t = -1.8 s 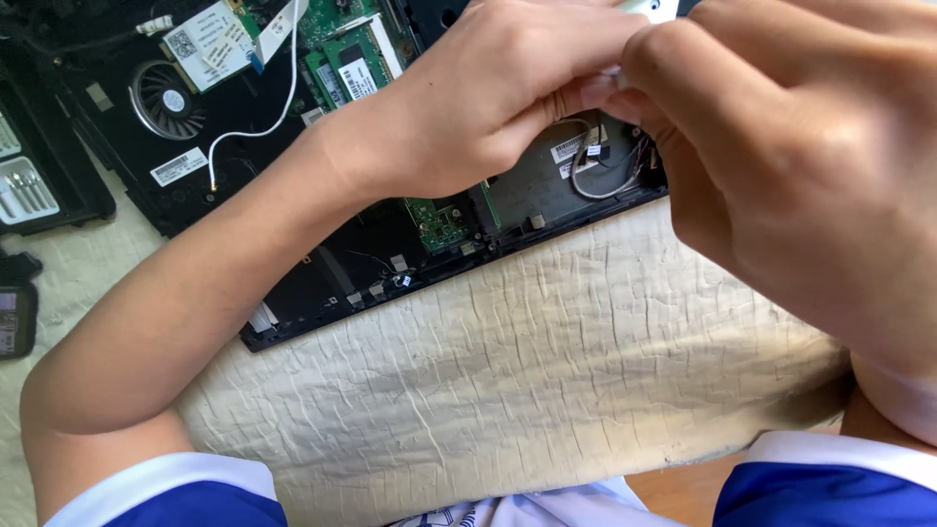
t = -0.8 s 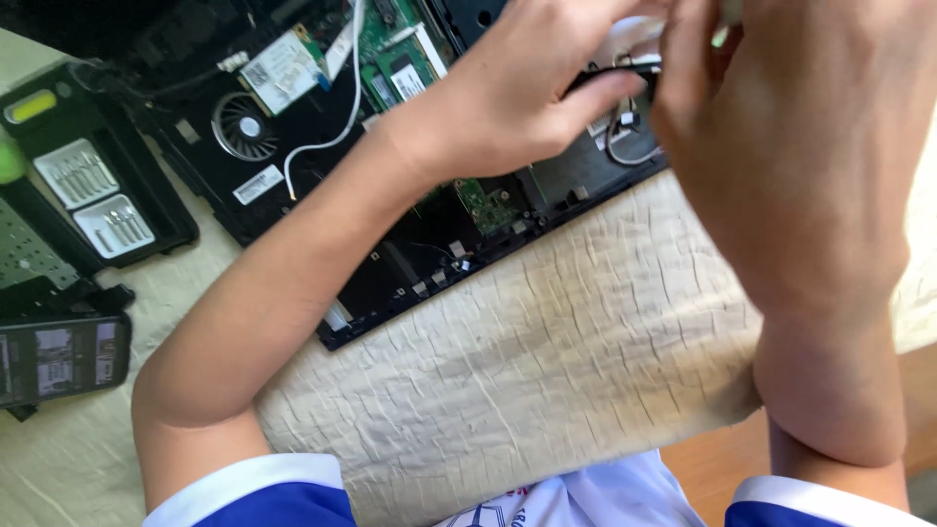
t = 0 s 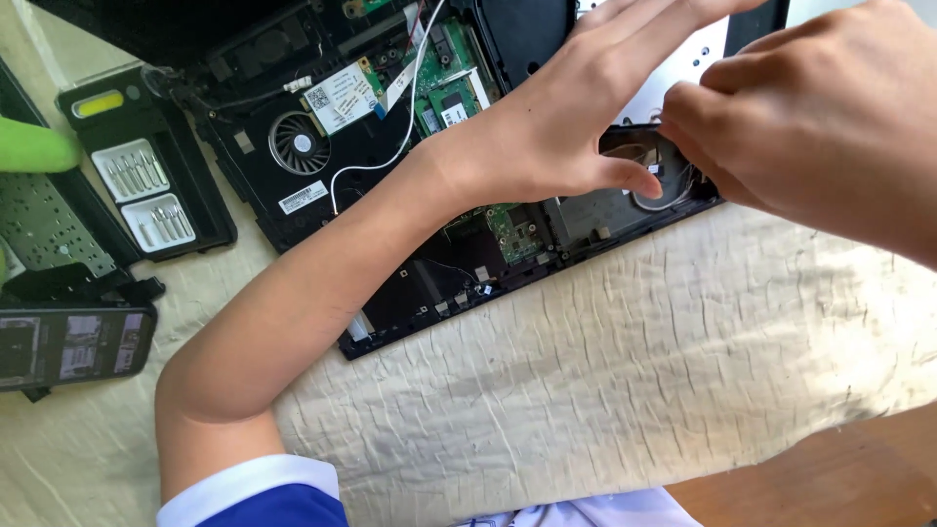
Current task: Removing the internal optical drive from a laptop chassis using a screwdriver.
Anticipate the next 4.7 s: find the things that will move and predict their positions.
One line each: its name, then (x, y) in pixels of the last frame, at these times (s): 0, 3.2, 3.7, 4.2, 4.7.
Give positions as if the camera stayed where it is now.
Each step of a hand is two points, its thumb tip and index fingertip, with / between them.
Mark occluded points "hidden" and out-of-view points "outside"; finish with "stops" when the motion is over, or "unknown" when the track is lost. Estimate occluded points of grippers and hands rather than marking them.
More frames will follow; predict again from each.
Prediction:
silver optical drive: (710, 37) (856, 49) (874, 54) outside (879, 87)
left hand: (677, 211)/(750, 1) (674, 119)/outside (678, 84)/outside (704, 78)/(701, 9) (745, 146)/(664, 156)

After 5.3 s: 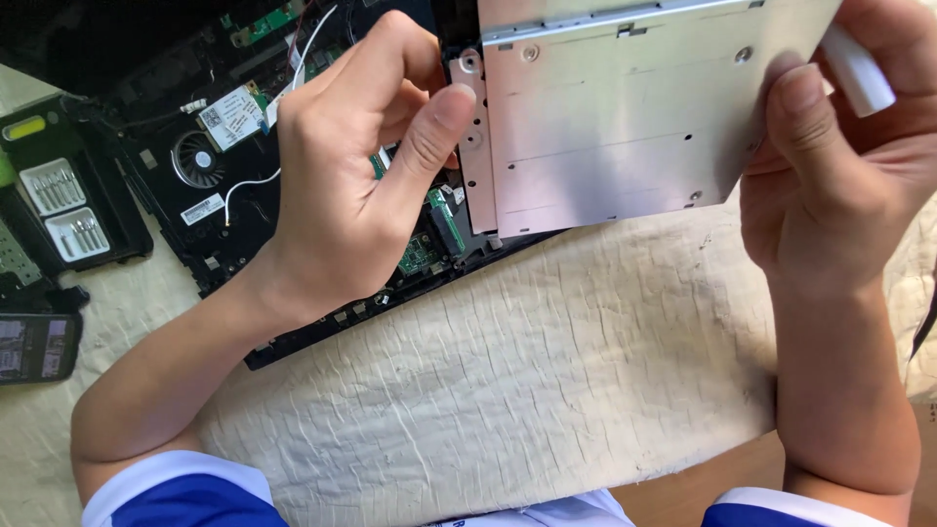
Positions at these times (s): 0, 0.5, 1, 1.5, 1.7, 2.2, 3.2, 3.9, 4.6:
silver optical drive: (622, 105) (619, 103) (634, 103) (703, 242) (703, 267) (658, 276) (660, 157) (656, 132) (652, 132)
white-handled screwdriver: (854, 67) (909, 57) (821, 47) (746, 40) (720, 37) (630, 101) (819, 35) (842, 41) (829, 43)
left hand: (461, 94)/(430, 121) (394, 41)/(393, 83) (383, 16)/(378, 81) (468, 281)/(510, 297) (527, 371)/(549, 384) (558, 328)/(534, 390) (531, 195)/(523, 233) (527, 189)/(498, 224) (525, 186)/(497, 218)
right hand: (799, 72)/(845, 1) (861, 40)/outside (924, 18)/outside (823, 42)/outside (792, 79)/(746, 26) (694, 129)/(650, 92) (807, 68)/outside (819, 68)/outside (805, 66)/outside

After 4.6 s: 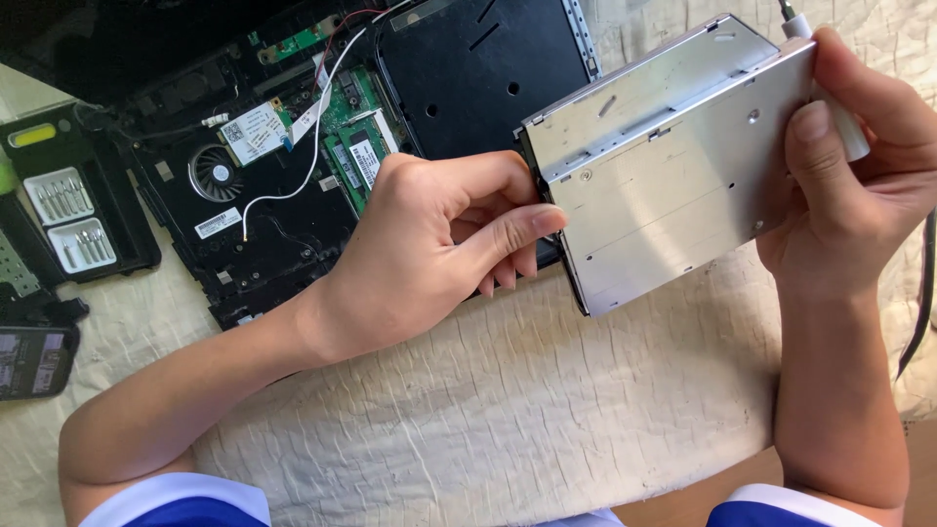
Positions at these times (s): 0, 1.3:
silver optical drive: (671, 168) (600, 116)
white-handled screwdriver: (829, 91) (853, 59)
left hand: (558, 219)/(528, 249) (385, 57)/(330, 124)
right hand: (808, 111)/(835, 48) (805, 56)/(817, 15)

